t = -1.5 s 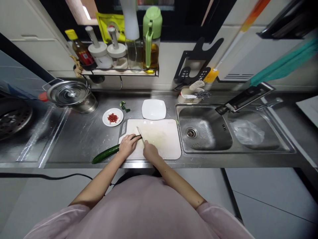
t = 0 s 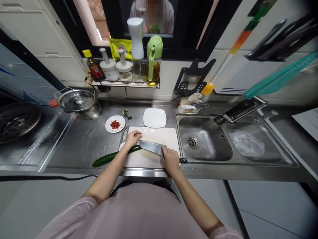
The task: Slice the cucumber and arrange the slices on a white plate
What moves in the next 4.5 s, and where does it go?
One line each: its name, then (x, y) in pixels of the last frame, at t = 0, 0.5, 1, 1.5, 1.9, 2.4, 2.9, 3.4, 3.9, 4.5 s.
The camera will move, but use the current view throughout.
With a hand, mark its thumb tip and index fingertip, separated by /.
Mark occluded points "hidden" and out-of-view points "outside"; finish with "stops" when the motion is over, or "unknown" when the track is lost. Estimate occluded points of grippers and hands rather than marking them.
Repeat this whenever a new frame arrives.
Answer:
kitchen knife with black handle: (159, 150) (164, 149) (163, 148) (158, 145) (150, 151) (150, 149) (148, 148) (145, 151) (146, 154) (146, 156)
thin cucumber slice: (141, 135) (138, 133) (134, 130) stops
left hand: (141, 135)/(141, 135) (134, 129)/(134, 128) (133, 129)/(133, 128) (136, 144)/(137, 143) (140, 149)/(142, 146) stops
right hand: (165, 154)/(163, 146) (168, 154)/(167, 147) (166, 153)/(165, 147) (160, 150)/(160, 148) (151, 152)/(151, 153) (152, 152)/(151, 152) (150, 154)/(149, 151) (147, 157)/(147, 154) (148, 162)/(148, 160) (148, 163)/(147, 161)

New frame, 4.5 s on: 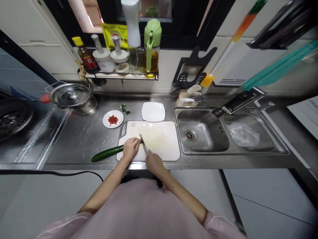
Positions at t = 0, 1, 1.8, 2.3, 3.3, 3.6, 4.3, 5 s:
kitchen knife with black handle: (146, 149) (143, 143) (158, 144) (160, 146) (165, 146) (165, 145) (159, 140) (148, 145)
thin cucumber slice: hidden hidden (148, 138) (149, 139) (137, 126) stops
left hand: (140, 142)/(141, 141) (140, 142)/(141, 141) (136, 139)/(136, 135) (149, 139)/(149, 139) (133, 125)/(134, 122) (133, 125)/(134, 122) (132, 129)/(133, 129) (139, 142)/(141, 140)
right hand: (149, 156)/(148, 154) (145, 150)/(144, 148) (163, 147)/(161, 139) (164, 148)/(161, 141) (170, 151)/(168, 142) (169, 150)/(168, 142) (162, 145)/(161, 144) (150, 148)/(149, 146)

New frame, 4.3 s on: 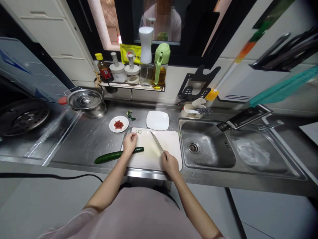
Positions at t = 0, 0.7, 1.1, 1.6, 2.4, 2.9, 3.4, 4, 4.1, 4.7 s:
kitchen knife with black handle: (161, 149) (150, 152) (148, 152) (147, 152) (148, 159) (146, 156) (144, 150) (157, 150) (158, 152) (159, 157)
left hand: (136, 135)/(136, 135) (141, 149)/(143, 147) (141, 149)/(143, 147) (141, 149)/(143, 147) (141, 148)/(143, 147) (141, 148)/(143, 147) (141, 149)/(143, 147) (139, 147)/(141, 144) (137, 145)/(139, 142) (149, 149)/(149, 149)
right hand: (164, 154)/(162, 153) (152, 156)/(151, 154) (150, 157)/(149, 156) (149, 158)/(148, 157) (150, 166)/(149, 164) (149, 163)/(147, 161) (146, 159)/(145, 156) (162, 155)/(160, 148) (163, 156)/(161, 147) (165, 160)/(163, 151)

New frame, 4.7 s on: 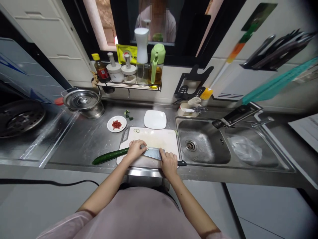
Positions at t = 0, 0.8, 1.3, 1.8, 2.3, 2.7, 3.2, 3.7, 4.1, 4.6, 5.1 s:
kitchen knife with black handle: (158, 155) (164, 154) (163, 152) (163, 154) (160, 147) (154, 147) (146, 151) (145, 152) (145, 153) stops
thin cucumber slice: (147, 147) (140, 131) stops
left hand: (147, 147)/(147, 147) (139, 130)/(140, 130) (139, 132)/(137, 130) (139, 132)/(138, 130) (135, 139)/(135, 138) (138, 148)/(139, 146) stops
right hand: (163, 157)/(161, 148) (168, 160)/(167, 150) (168, 158)/(167, 149) (168, 159)/(167, 149) (162, 152)/(161, 148) (155, 151)/(154, 151) (148, 155)/(147, 154) (147, 156)/(146, 155) (147, 160)/(146, 160) (148, 163)/(147, 163) (146, 161)/(146, 160)

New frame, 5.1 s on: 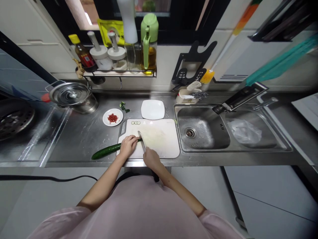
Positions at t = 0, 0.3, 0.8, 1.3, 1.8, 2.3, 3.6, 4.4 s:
kitchen knife with black handle: (144, 147) (143, 145) (142, 143) (143, 142) (155, 141) (156, 142) (164, 143) (164, 139)
thin cucumber slice: hidden hidden hidden (141, 138) (147, 135) (148, 137) (141, 123) (141, 123)
left hand: (137, 140)/(140, 138) (137, 140)/(140, 138) (137, 140)/(140, 138) (137, 141)/(140, 139) (137, 141)/(138, 137) (137, 136)/(137, 133) (139, 122)/(140, 121) (133, 123)/(133, 122)
right hand: (146, 153)/(146, 152) (145, 151)/(145, 150) (143, 149)/(143, 148) (146, 146)/(145, 145) (158, 146)/(157, 138) (161, 148)/(159, 139) (168, 148)/(166, 141) (167, 142)/(166, 138)

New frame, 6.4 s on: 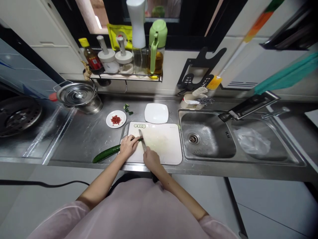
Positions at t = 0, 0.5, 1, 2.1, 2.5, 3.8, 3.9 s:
kitchen knife with black handle: (144, 145) (145, 149) (145, 148) (142, 142) (146, 143) (165, 148) (165, 149)
left hand: (138, 142)/(139, 138) (138, 141)/(140, 137) (138, 141)/(139, 137) (138, 142)/(140, 138) (139, 144)/(140, 140) (154, 142)/(155, 141) (154, 139)/(154, 139)
right hand: (146, 152)/(146, 151) (148, 156)/(148, 155) (147, 154)/(146, 153) (144, 148)/(143, 146) (149, 148)/(148, 146) (170, 151)/(167, 144) (170, 153)/(168, 146)

